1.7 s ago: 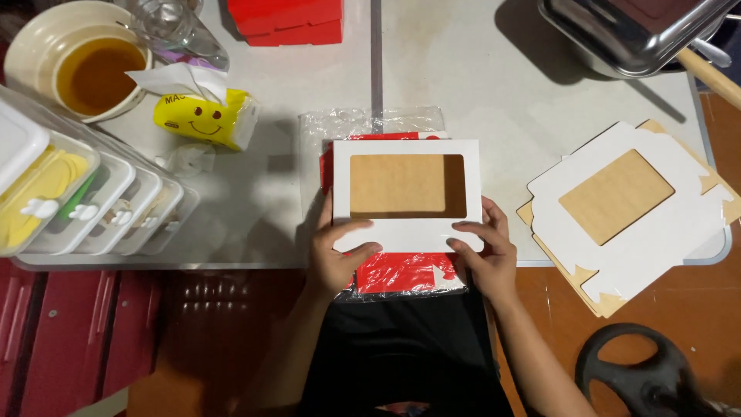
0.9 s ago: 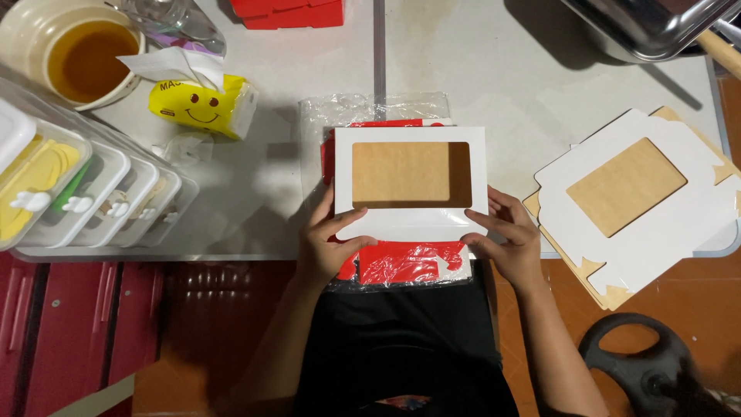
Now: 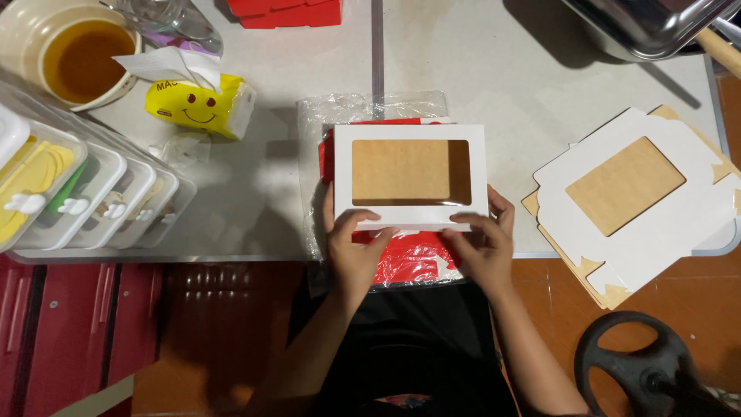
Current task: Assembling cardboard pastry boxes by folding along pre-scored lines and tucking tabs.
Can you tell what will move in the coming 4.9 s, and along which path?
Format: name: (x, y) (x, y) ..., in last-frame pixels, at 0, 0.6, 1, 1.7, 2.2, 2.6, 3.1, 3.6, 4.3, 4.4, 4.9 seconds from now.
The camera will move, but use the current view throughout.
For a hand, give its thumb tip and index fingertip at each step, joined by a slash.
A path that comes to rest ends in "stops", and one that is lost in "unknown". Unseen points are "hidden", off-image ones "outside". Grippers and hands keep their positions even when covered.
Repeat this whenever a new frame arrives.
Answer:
white cardboard pastry box with window: (410, 175) (411, 174) (411, 170) (432, 167) (442, 168) (455, 167) (456, 172) (452, 175) (455, 175) (455, 175) (456, 184)
left hand: (396, 226)/(380, 218) (401, 220)/(375, 219) (370, 221)/(373, 211) (376, 236)/(340, 208) (377, 221)/(347, 195) (394, 220)/(373, 196) (404, 223)/(364, 196) (416, 220)/(359, 188) (417, 232)/(370, 193) (417, 232)/(370, 192) (404, 243)/(370, 191)
right hand: (448, 227)/(456, 218) (427, 223)/(462, 209) (460, 218)/(470, 203) (510, 192)/(505, 177) (531, 224)/(518, 174) (485, 212)/(442, 214) (461, 223)/(431, 225) (444, 212)/(412, 221) (451, 239)/(425, 255) (450, 240)/(426, 255) (459, 264)/(434, 273)

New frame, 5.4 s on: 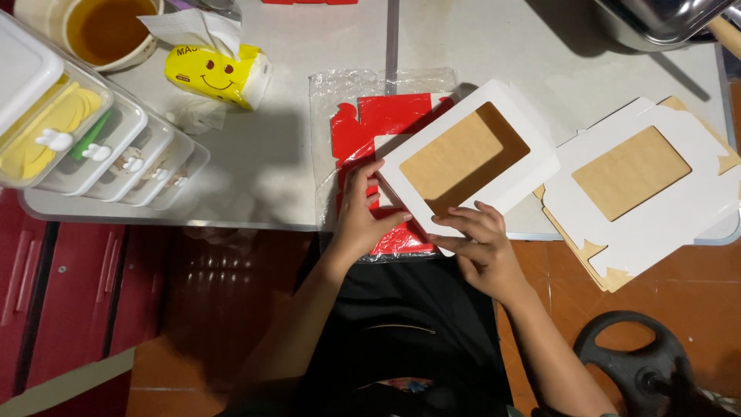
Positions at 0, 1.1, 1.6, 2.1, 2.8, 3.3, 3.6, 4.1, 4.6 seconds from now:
white cardboard pastry box with window: (465, 160) (453, 155) (391, 171) (392, 172) (391, 163) stops
left hand: (411, 217)/(381, 161) (397, 182)/(365, 147) (320, 95)/(337, 106) (315, 189)/(298, 185) (405, 249)/(388, 245) (410, 244)/(379, 247) (407, 239)/(376, 241) (390, 231)/(377, 237) (357, 240)/(347, 231)
right hand: (455, 241)/(430, 242) (550, 181)/(548, 158) (405, 299)/(398, 271) (442, 279)/(439, 266) (428, 247)/(427, 205) (444, 222)/(442, 206) (427, 235)/(432, 210) (425, 228)/(433, 205) (428, 230)/(417, 219)

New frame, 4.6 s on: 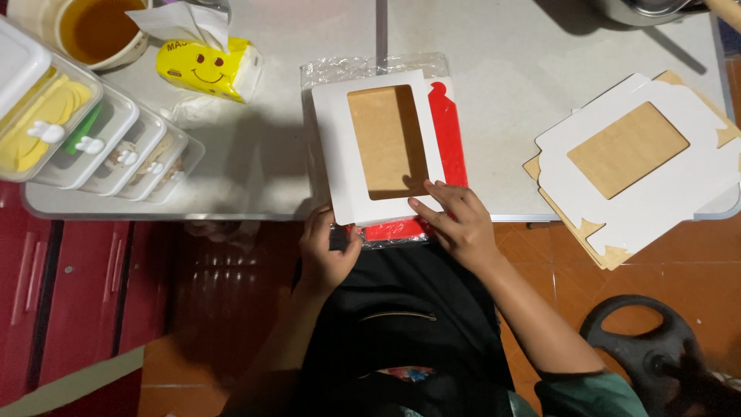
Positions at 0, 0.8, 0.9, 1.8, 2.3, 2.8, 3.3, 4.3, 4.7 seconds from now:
white cardboard pastry box with window: (380, 146) (378, 146) (378, 146) (385, 142) (384, 143) (383, 142) (388, 139) (391, 159) (390, 154)
left hand: (353, 226)/(341, 218) (372, 226)/(369, 210) (371, 226)/(366, 207) (366, 221)/(334, 193) (368, 223)/(345, 204) (370, 219)/(373, 213) (383, 229)/(371, 217) (384, 175)/(395, 163) (394, 214)/(397, 177)
right hand: (422, 213)/(411, 202) (425, 213)/(409, 202) (426, 212)/(412, 198) (430, 207)/(420, 199) (430, 211)/(413, 206) (431, 214)/(412, 208) (447, 197)/(434, 197) (438, 214)/(451, 151) (443, 202)/(434, 185)

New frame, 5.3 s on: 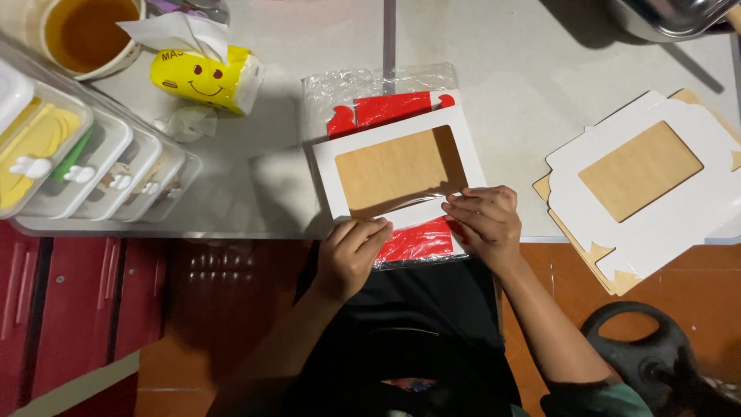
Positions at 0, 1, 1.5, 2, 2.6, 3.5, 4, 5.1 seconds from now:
white cardboard pastry box with window: (399, 174) (396, 163) (387, 168) (386, 178) (398, 186) outside outside outside
white and brown cardboard box blank with window: (647, 182) (647, 182) (647, 182) (647, 182) (647, 182) (647, 182) (647, 182) (666, 175)
left hand: (390, 233)/(390, 227) (406, 215)/(405, 216) (358, 237)/(362, 227) (355, 241)/(359, 237) (339, 239)/(332, 209) (298, 228)/(302, 219) (306, 226)/(309, 223) (331, 231)/(325, 227)
right hand: (448, 213)/(445, 208) (423, 218)/(424, 209) (468, 193)/(462, 194) (480, 189)/(467, 193) (480, 189)/(478, 160) (535, 30)/(532, 27) outside (614, 168)/(617, 147)

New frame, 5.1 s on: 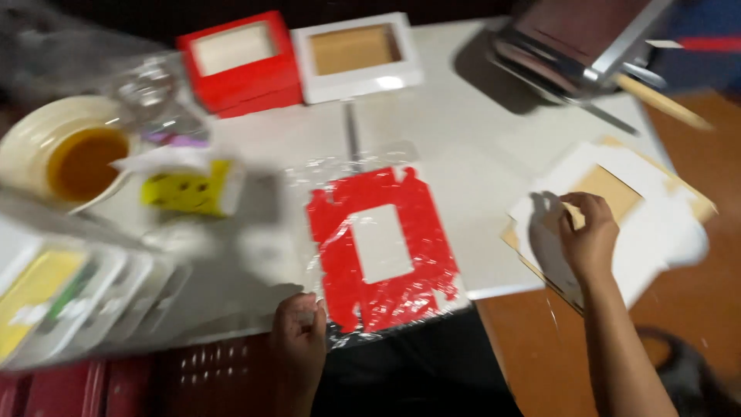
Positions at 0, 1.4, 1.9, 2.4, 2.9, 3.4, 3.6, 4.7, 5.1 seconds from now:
white and brown cardboard box blank with window: (608, 214) (388, 283) (381, 266) (373, 262) (376, 260) (418, 221) (423, 219) (380, 196) (380, 197)
left hand: (319, 305)/(313, 302) (349, 300)/(380, 268) (313, 304)/(353, 261) (338, 300)/(361, 278) (377, 300)/(353, 277) (379, 317)/(388, 334) (396, 324)/(406, 358) (394, 299)/(392, 305) (389, 296)/(386, 303)
right hand: (562, 217)/(560, 199) (532, 343)/(491, 327) (477, 320)/(458, 312) (464, 327)/(444, 318) (499, 293)/(487, 290) (499, 229)/(514, 237) (447, 288)/(440, 262) (441, 292)/(435, 287) (437, 292)/(433, 283)

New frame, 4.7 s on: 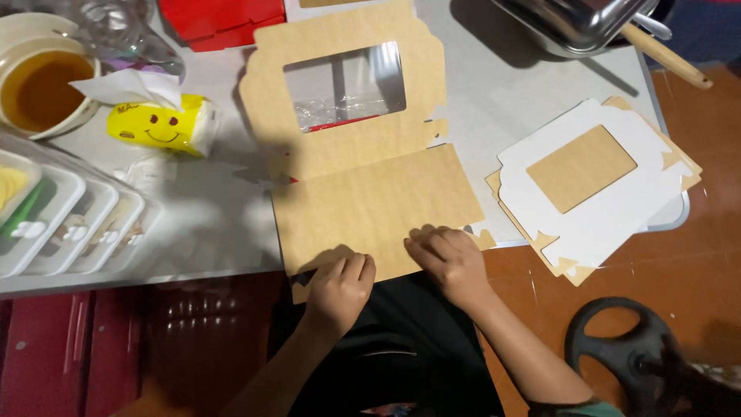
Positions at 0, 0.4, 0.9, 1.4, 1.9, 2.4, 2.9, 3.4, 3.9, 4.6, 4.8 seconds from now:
stack of flat white and brown box blanks: (591, 181) (591, 181) (591, 181) (591, 181) (591, 181) (591, 181) (591, 181) (591, 181) (589, 200) (588, 192) (582, 192)
left hand: (366, 258)/(365, 265) (363, 256)/(360, 263) (360, 245)/(348, 228) (365, 244)/(348, 240) (372, 240)/(361, 241) (356, 246)/(332, 242) (357, 247)/(327, 239) (355, 250)/(328, 241) (357, 249)/(329, 246) stops
right hand: (412, 250)/(408, 246) (412, 252)/(407, 243) (407, 230)/(413, 194) (403, 229)/(402, 220) (383, 242)/(380, 239) (393, 241)/(418, 237) (426, 223)/(435, 228) (536, 271)/(539, 233) (606, 270)/(608, 250) (609, 254)/(635, 260) (603, 258)/(625, 257)

